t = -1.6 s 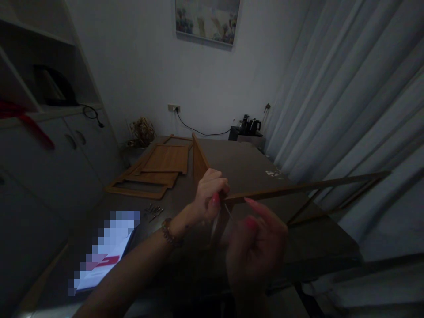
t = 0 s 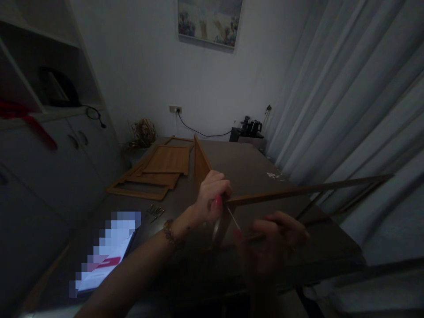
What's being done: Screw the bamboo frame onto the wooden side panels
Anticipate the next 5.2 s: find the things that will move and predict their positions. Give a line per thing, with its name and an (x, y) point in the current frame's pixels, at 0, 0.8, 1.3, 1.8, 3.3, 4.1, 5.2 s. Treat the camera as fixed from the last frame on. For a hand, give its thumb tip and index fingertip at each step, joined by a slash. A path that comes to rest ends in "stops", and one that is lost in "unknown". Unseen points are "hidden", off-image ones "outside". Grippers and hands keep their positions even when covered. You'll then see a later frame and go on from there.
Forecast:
metal hex key: (235, 221) (234, 217) (231, 214) (231, 214) (233, 217) (261, 234) hidden
left hand: (222, 200)/(225, 202) (222, 200)/(225, 201) (222, 200)/(224, 201) (222, 200)/(225, 202) (229, 201)/(225, 202) (229, 201)/(225, 202) (222, 210)/(224, 203)
right hand: (235, 227)/(249, 229) (236, 230)/(232, 235) (231, 238)/(228, 232) (229, 245)/(230, 232) (239, 228)/(225, 240) (292, 258)/(256, 257) (245, 204)/(245, 198)

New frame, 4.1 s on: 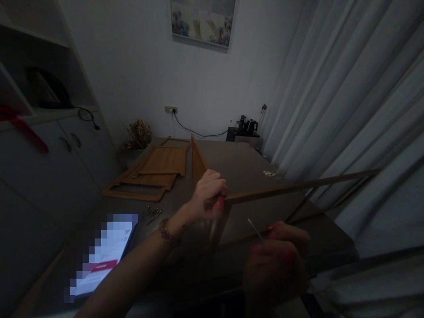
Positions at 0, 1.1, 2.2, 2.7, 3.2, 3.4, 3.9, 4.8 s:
left hand: (225, 199)/(221, 200) (218, 208)/(220, 201) (225, 199)/(221, 201) (225, 198)/(221, 201) (225, 196)/(220, 201) stops
right hand: (284, 251)/(252, 253) (242, 203)/(242, 197) (223, 254)/(228, 254) (205, 257)/(206, 253) (204, 254)/(211, 256) (204, 254)/(216, 253) (208, 253)/(215, 252) (205, 252)/(213, 255)

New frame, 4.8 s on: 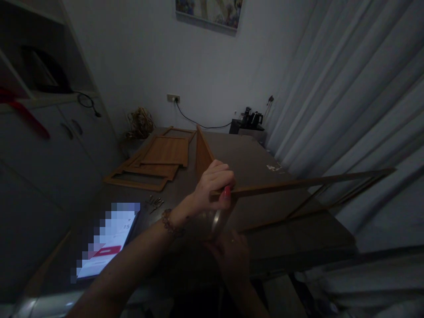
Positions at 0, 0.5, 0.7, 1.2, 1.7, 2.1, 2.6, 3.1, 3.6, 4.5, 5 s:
bamboo frame: (310, 182) (309, 182) (308, 182) (308, 182) (307, 182) (307, 182) (307, 182) (307, 182) (307, 185) (311, 207) (308, 208)
wooden panel: (204, 156) (205, 156) (204, 156) (205, 155) (205, 156) (205, 156) (205, 155) (204, 156) (206, 158) (201, 177) (200, 179)
left hand: (232, 187)/(225, 193) (232, 188)/(226, 193) (233, 187)/(226, 193) (232, 188)/(225, 193) (232, 189)/(226, 193) (232, 189)/(225, 193) (232, 188)/(225, 193) (231, 188)/(225, 193) (233, 194)/(227, 197) (243, 228)/(233, 227) (243, 226)/(234, 227)
right hand: (207, 242)/(214, 246) (206, 242)/(220, 244) (206, 242)/(220, 239) (210, 243)/(221, 240) (211, 240)/(223, 235) (211, 241)/(222, 233) (213, 240)/(221, 232) (238, 254)/(230, 255) (241, 272)/(230, 270) (222, 291)/(216, 292) (215, 289)/(209, 296)

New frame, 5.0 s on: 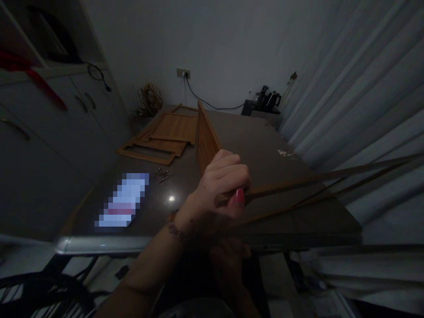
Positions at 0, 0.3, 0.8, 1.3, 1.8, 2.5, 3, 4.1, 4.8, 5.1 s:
bamboo frame: (329, 176) (331, 177) (350, 179) (374, 188) (371, 187) (364, 185) stops
right hand: (216, 251)/(210, 257) (214, 255)/(208, 261) (207, 260)/(212, 258) (207, 254)/(209, 258) (212, 253)/(212, 257) (221, 254)/(222, 253) (218, 256)/(228, 254) (220, 249)/(213, 263) (213, 254)/(210, 257) (213, 258)/(209, 254)

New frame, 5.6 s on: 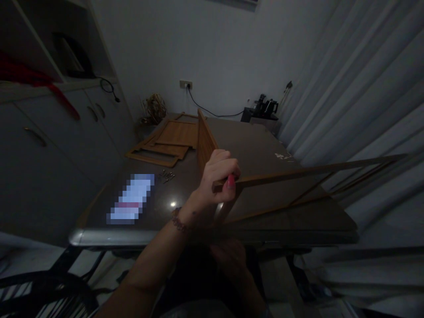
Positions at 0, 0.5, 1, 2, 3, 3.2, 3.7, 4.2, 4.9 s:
right hand: (215, 252)/(209, 248) (226, 246)/(219, 242) (219, 250)/(216, 246) (217, 250)/(219, 253) (219, 250)/(216, 246) (213, 251)/(211, 248) (211, 253)/(211, 247) (220, 246)/(213, 241) (216, 245)/(218, 252)

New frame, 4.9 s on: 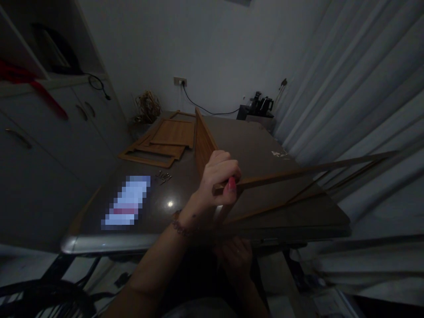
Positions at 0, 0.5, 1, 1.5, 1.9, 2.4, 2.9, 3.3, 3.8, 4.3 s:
bamboo frame: (315, 168) (315, 168) (316, 169) (316, 169) (317, 169) (318, 169) (320, 170) (320, 170) (320, 169) (304, 174)
wooden panel: (204, 145) (203, 145) (203, 146) (203, 145) (204, 144) (208, 143) (210, 142) (209, 142) (207, 137) (196, 137)
left hand: (240, 180)/(232, 185) (239, 180)/(233, 185) (240, 179)/(233, 186) (240, 177)/(232, 184) (240, 177)/(231, 184) (238, 175)/(230, 182) (236, 175)/(229, 181) (236, 174)/(229, 180) (217, 167)/(213, 174) (184, 157)/(184, 165)
right hand: (217, 245)/(219, 253) (218, 249)/(215, 246) (213, 253)/(213, 250) (208, 252)/(211, 249) (208, 254)/(208, 252) (211, 245)/(208, 238) (214, 249)/(206, 248) (214, 246)/(206, 247) (202, 242)/(193, 240) (179, 235)/(170, 238)

